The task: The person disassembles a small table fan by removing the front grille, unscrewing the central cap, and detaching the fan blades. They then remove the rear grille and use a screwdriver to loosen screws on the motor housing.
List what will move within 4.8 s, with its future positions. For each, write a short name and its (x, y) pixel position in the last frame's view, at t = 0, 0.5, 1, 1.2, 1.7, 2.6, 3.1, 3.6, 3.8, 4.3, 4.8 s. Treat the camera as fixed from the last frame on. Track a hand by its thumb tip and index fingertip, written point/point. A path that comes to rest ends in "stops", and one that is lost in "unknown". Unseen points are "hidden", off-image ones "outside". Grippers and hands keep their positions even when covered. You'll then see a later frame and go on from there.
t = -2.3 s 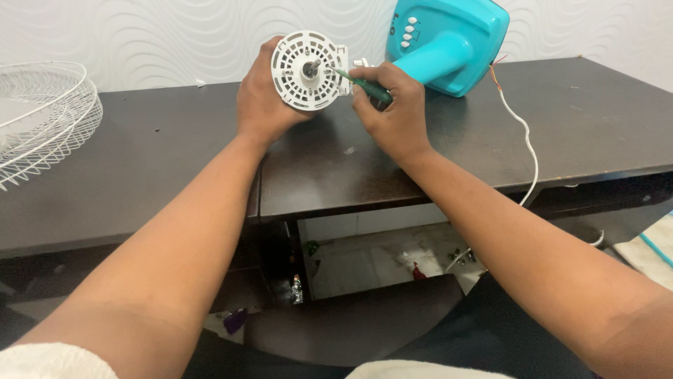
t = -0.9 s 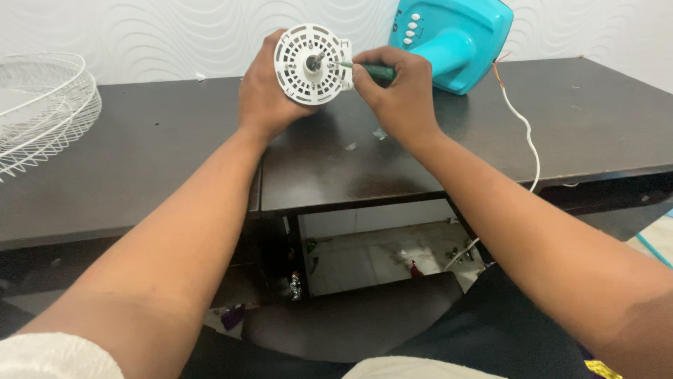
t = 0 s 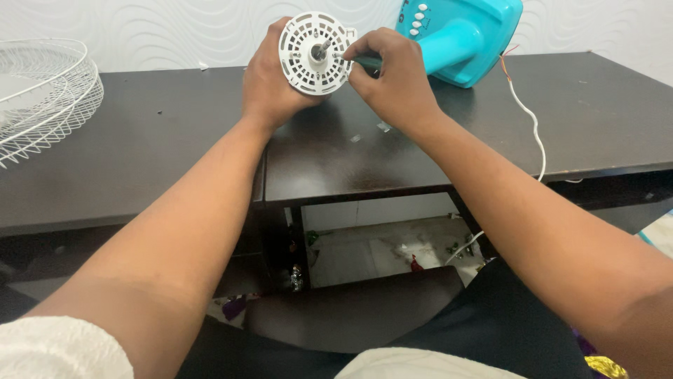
green-handled screwdriver: (366, 61) (364, 46) (362, 50) (357, 56) (362, 54) (362, 55) (363, 53) (363, 49) (364, 45) stops
right hand: (351, 64)/(352, 56) (351, 38)/(373, 68) (352, 53)/(356, 49) (358, 62)/(357, 57) (355, 62)/(355, 51) (354, 60)/(353, 50) (354, 59)/(351, 50) (351, 47)/(363, 42) (351, 46)/(358, 44) (351, 48)/(355, 43) (346, 49)/(352, 42)

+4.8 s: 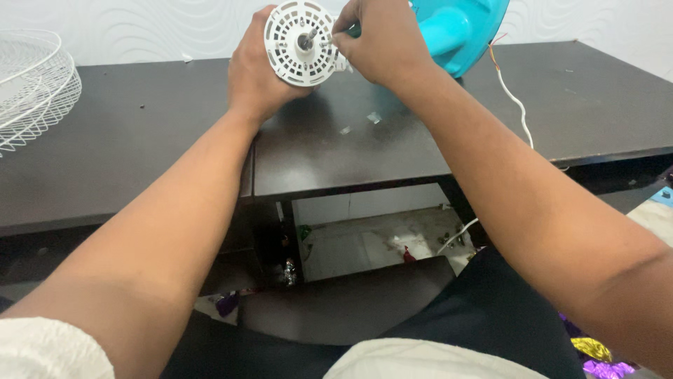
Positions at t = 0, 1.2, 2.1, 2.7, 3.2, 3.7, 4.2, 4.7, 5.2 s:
right hand: (336, 39)/(342, 32) (338, 38)/(347, 33) (337, 33)/(354, 37) (333, 35)/(347, 35) (350, 43)/(340, 34) (335, 34)/(346, 25) (328, 31)/(348, 35) (341, 39)/(341, 32) (337, 34)/(346, 31)

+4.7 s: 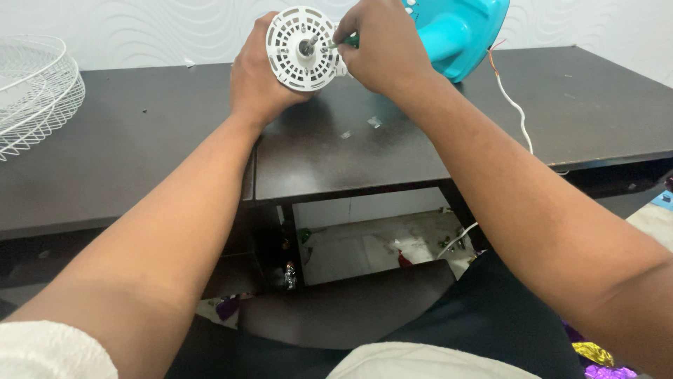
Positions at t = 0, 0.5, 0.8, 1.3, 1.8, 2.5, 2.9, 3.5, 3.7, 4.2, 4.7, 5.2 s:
right hand: (342, 47)/(342, 40) (338, 41)/(347, 39) (340, 45)/(344, 39) (348, 51)/(342, 42) (340, 45)/(345, 39) (334, 38)/(352, 39) (337, 47)/(343, 38) (341, 48)/(340, 41) (340, 47)/(348, 41) (345, 50)/(344, 42) (336, 41)/(347, 38) (336, 41)/(357, 48)

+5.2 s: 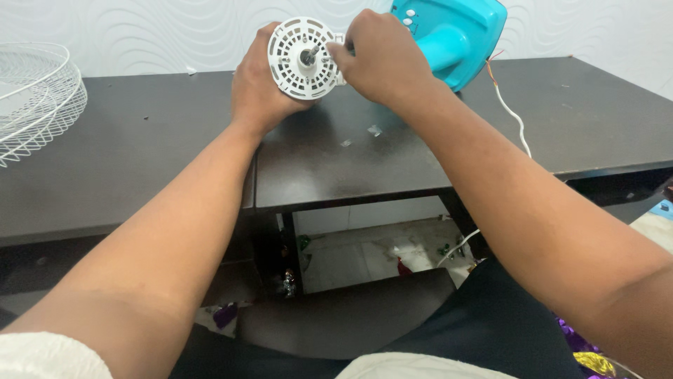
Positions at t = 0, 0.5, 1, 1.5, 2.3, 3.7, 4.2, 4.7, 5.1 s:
green-handled screwdriver: (349, 49) (353, 45) (353, 46) (355, 59) (370, 75) (366, 79) (368, 68) (366, 69) (362, 50)
right hand: (336, 52)/(357, 58) (340, 57)/(344, 48) (337, 47)/(349, 44) (345, 64)/(344, 55) (360, 74)/(354, 63) (356, 78)/(353, 67) (359, 71)/(363, 62) (357, 71)/(360, 64) (357, 48)/(366, 45)

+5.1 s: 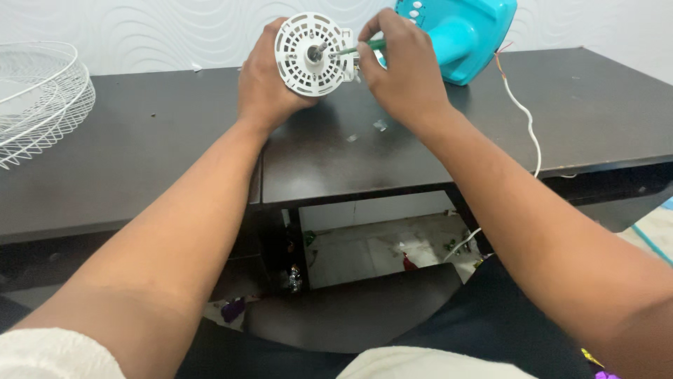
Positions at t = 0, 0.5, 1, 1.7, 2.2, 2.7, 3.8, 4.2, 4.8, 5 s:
right hand: (362, 45)/(370, 41) (357, 47)/(356, 39) (354, 46)/(358, 41) (348, 62)/(361, 58) (366, 49)/(368, 50) (360, 46)/(367, 54) (348, 39)/(358, 39) (351, 50)/(347, 43) (345, 43)/(351, 39) (347, 46)/(345, 41)

